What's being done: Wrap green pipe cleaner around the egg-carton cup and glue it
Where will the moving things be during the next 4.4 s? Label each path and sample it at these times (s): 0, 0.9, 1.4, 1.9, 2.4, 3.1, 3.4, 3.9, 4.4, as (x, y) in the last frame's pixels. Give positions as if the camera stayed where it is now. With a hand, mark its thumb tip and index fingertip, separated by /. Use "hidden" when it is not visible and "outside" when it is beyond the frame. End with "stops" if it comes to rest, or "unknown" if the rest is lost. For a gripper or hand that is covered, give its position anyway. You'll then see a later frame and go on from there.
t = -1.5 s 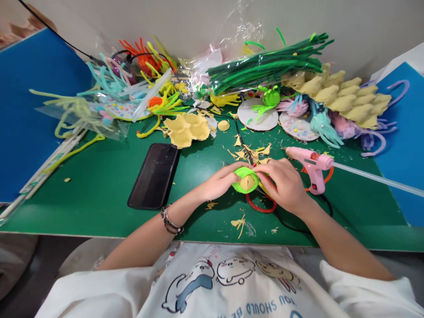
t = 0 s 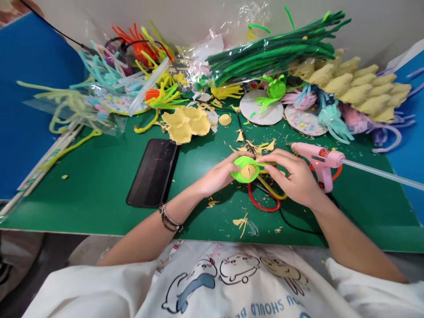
left hand: (242, 170)/(252, 158) (238, 166)/(249, 154) (239, 149)/(258, 155) (247, 173)/(260, 165) (244, 178)/(257, 166) (244, 169)/(252, 158) (245, 167)/(250, 153) (246, 168)/(247, 153) (244, 162)/(258, 155)
right hand: (265, 164)/(257, 166) (264, 169)/(251, 167) (266, 166)/(258, 167) (264, 171)/(255, 174) (260, 173)/(255, 176) (263, 170)/(257, 171) (264, 169)/(258, 161) (254, 179)/(255, 159) (249, 182)/(252, 158)

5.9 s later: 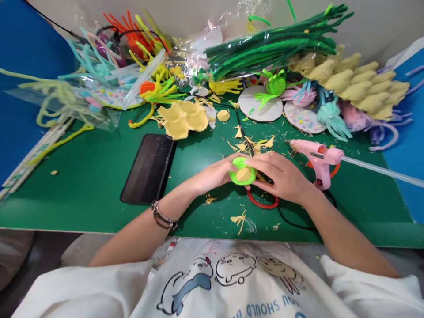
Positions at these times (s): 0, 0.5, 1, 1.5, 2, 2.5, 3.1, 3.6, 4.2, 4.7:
egg-carton cup wrapped in lime pipe cleaner: (242, 172) (249, 168) (266, 159) (273, 154) (245, 173) (245, 174) (244, 173) (244, 174) (241, 162) (208, 125)
left hand: (240, 172)/(251, 163) (243, 167)/(256, 155) (237, 148)/(244, 152) (242, 149)/(243, 151) (242, 147)/(254, 164) (244, 171)/(255, 161) (244, 171)/(253, 165) (244, 172)/(254, 165) (239, 162)/(248, 151) (198, 120)/(212, 118)
right hand: (250, 181)/(241, 163) (244, 183)/(245, 155) (266, 171)/(263, 147) (285, 160)/(262, 146) (250, 183)/(242, 162) (248, 184)/(242, 166) (256, 174)/(252, 170) (255, 171)/(253, 171) (264, 161)/(261, 162) (241, 222)/(236, 221)

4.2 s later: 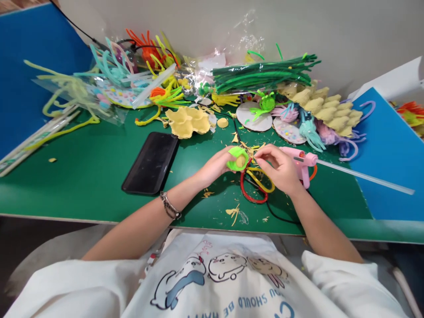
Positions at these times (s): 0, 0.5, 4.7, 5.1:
egg-carton cup wrapped in lime pipe cleaner: (238, 160) (213, 126) (205, 152) (210, 162)
left hand: (237, 159)/(244, 152) (206, 121)/(217, 121) (207, 139)/(214, 148) (216, 155)/(217, 157)
right hand: (258, 158)/(255, 159) (235, 216)/(230, 216) (212, 120)/(214, 115) (276, 55)/(271, 57)

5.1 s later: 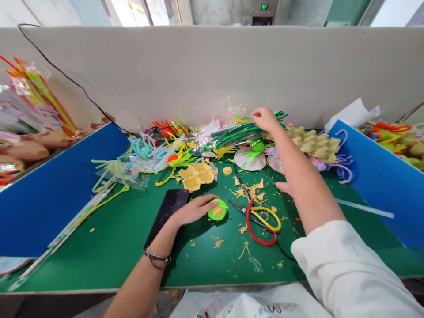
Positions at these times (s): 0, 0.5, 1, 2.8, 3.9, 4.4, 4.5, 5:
clear bag of green pipe cleaners: (242, 133) (238, 134) (227, 141) hidden (237, 119) (219, 142) stops
long lime green pipe cleaner: hidden hidden hidden (260, 102) hidden hidden hidden (249, 184)
left hand: (222, 203)/(223, 202) (212, 187)/(214, 188) (217, 175)/(216, 176) unknown
right hand: (254, 118)/(251, 118) (267, 116)/(271, 116) (255, 123)/(258, 122) (271, 110)/(267, 115) unknown

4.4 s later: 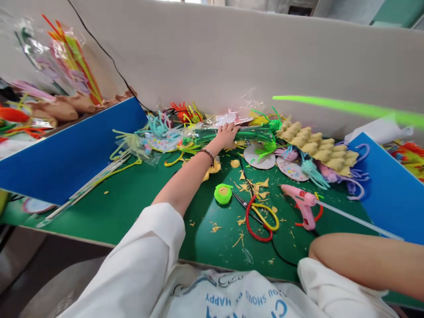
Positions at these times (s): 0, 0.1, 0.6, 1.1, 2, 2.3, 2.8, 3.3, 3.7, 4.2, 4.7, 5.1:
egg-carton cup wrapped in lime pipe cleaner: (223, 194) (223, 194) (223, 194) (223, 194) (230, 196) (235, 191) (233, 189) (233, 190) (232, 190) (235, 192) (237, 193) (237, 201)
long lime green pipe cleaner: hidden hidden (258, 179) (232, 186) (287, 199) (290, 199) (289, 203) (284, 199) (286, 194) (283, 192) (296, 198) (312, 212)
left hand: (234, 146)/(239, 126) (238, 145)/(241, 124) (231, 160)/(234, 164) (225, 167)/(229, 173) (234, 173)/(232, 177) (237, 180)/(236, 181) (237, 183)/(235, 182) (235, 183)/(233, 183) (235, 184)/(232, 185) (237, 186)/(234, 186) (240, 187)/(239, 187) (240, 192)/(238, 193)

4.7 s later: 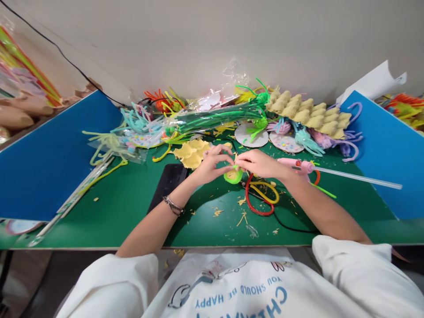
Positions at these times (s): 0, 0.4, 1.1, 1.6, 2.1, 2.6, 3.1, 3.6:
egg-carton cup wrapped in lime pipe cleaner: (233, 175) (233, 182) (231, 172) (233, 161) (240, 164) (240, 162) (237, 160) (236, 168)
long lime green pipe cleaner: (293, 169) (309, 178) (298, 171) (288, 161) (317, 163) (317, 163) (282, 174) (244, 158)
left hand: (236, 168)/(235, 168) (235, 172)/(234, 174) (234, 163)/(232, 166) (237, 148)/(236, 151) (242, 160)/(238, 161) (247, 154)/(238, 154) (244, 149)/(236, 152) (239, 154)/(232, 155)
right hand: (236, 162)/(238, 173) (236, 171)/(233, 174) (240, 162)/(240, 167) (244, 150)/(248, 159) (249, 155)/(250, 160) (250, 157)/(254, 164) (246, 150)/(249, 160) (245, 149)/(240, 155)

